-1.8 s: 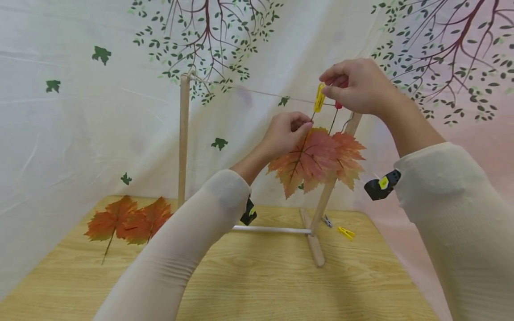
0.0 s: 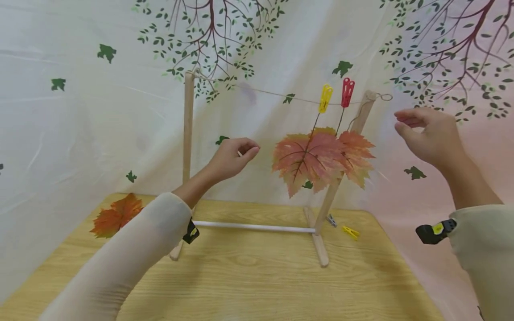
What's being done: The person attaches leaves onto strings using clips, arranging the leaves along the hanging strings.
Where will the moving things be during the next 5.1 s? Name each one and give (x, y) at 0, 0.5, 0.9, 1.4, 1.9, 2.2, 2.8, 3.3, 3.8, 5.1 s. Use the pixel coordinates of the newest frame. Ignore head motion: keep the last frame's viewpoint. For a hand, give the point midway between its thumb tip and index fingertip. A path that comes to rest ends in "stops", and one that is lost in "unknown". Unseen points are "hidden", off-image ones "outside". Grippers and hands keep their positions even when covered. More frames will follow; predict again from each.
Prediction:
left hand: (260, 150) (242, 177) (226, 204) (195, 218) (164, 236) (155, 246) (156, 251) (156, 253) (158, 252) (162, 244)
right hand: (397, 118) (384, 167) (370, 192) (361, 215) (355, 230) (355, 232) stops

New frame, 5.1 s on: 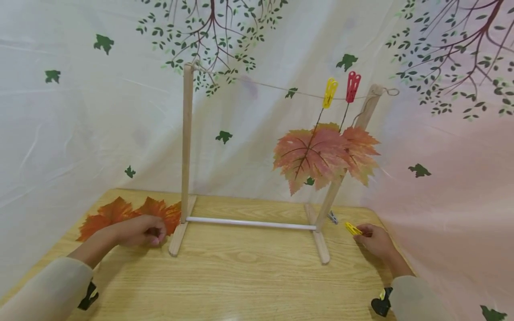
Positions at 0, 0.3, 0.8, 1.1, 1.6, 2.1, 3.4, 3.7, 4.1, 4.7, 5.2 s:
orange maple leaf: (158, 213) (160, 212) (164, 211) (171, 212) (170, 199) (166, 195) (158, 188) (154, 188) (161, 196) (193, 208) (219, 208)
yellow clothespin: (353, 229) (353, 229) (356, 225) (357, 221) (357, 217) (353, 219) (315, 232) (307, 229) (297, 224) (286, 215) (280, 205)
left hand: (161, 241) (163, 238) (167, 226) (169, 214) (167, 195) (161, 177) (146, 159) (147, 155) (158, 160) (197, 179) (227, 178)
right hand: (356, 232) (358, 231) (362, 224) (364, 217) (362, 213) (358, 217) (317, 228) (310, 226) (298, 220) (287, 211) (282, 201)

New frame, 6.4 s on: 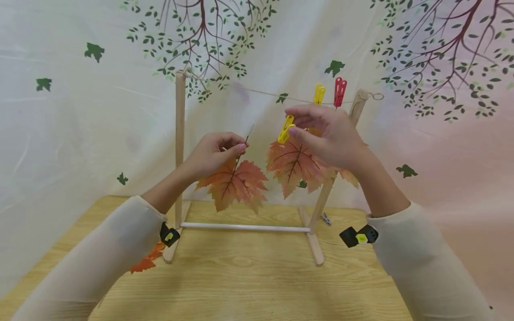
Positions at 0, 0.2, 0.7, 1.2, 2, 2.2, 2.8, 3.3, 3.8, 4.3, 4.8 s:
orange maple leaf: (234, 184) (239, 180) (249, 172) (256, 166) (261, 160) (264, 158) (266, 154) (270, 156) stops
yellow clothespin: (286, 129) (292, 113) (295, 85) (296, 80) (292, 87) (290, 90) (290, 91) (291, 94) (292, 93) (291, 94) (290, 97)
left hand: (247, 148) (253, 142) (266, 132) (274, 129) (278, 122) (279, 120) (281, 118) (285, 115) (286, 112) (286, 115) (285, 118)
right hand: (288, 124) (294, 107) (297, 76) (297, 71) (294, 77) (292, 79) (292, 81) (293, 82) (292, 82) (290, 83) (289, 86)

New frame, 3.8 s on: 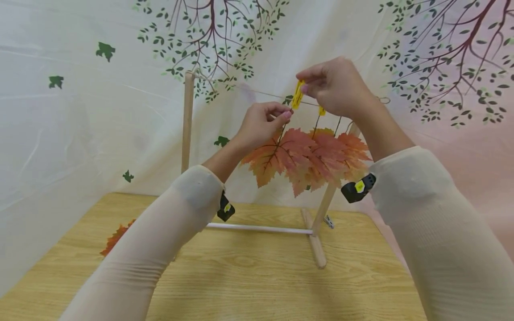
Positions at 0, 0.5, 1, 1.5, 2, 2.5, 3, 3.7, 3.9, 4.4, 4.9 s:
left hand: (292, 114) (293, 116) (292, 119) (286, 121) (268, 123) (253, 135) (233, 153) (186, 193) (175, 207) (158, 228) (147, 244)
right hand: (300, 84) (298, 85) (297, 88) (299, 88) (313, 83) (347, 77) (380, 96) (374, 154) (367, 168) (348, 198) (333, 212)

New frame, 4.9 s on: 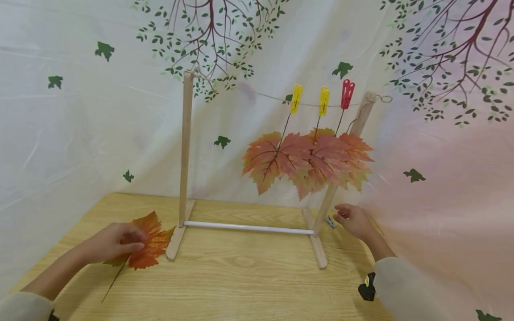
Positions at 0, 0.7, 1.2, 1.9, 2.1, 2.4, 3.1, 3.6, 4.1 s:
orange maple leaf: (143, 242) (142, 241) (142, 236) (144, 230) (142, 230) (143, 228) stops
gray-blue clothespin: (330, 222) (331, 222) (333, 225) (340, 236) (339, 238) (338, 237) stops
left hand: (147, 244) (139, 257) (144, 252) (147, 246) (148, 244) (143, 248) (151, 252) (150, 249) (154, 247)
right hand: (335, 212) (327, 223) (330, 228) (340, 242) (342, 241) (340, 236) (334, 231) stops

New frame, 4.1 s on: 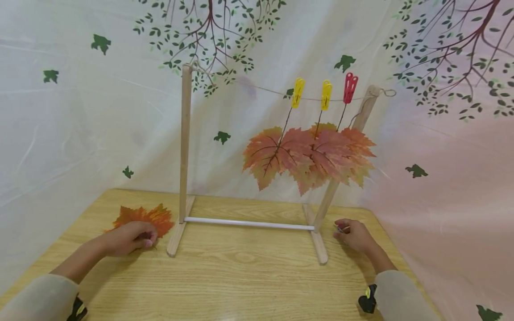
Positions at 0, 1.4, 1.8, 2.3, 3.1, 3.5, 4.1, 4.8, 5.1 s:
orange maple leaf: (142, 221) (146, 221) (144, 230) (146, 237) (179, 230) (193, 224) (201, 218) (211, 196) (215, 186)
gray-blue clothespin: (340, 230) (350, 233) (348, 233) (336, 231) (311, 230) (295, 224) (275, 210) (265, 176) (265, 159)
left hand: (154, 243) (156, 235) (158, 231) (169, 224) (192, 206) (202, 198) (210, 188) (220, 163) (223, 151)
right hand: (335, 229) (348, 228) (345, 228) (333, 226) (308, 227) (293, 222) (272, 208) (264, 173) (265, 156)

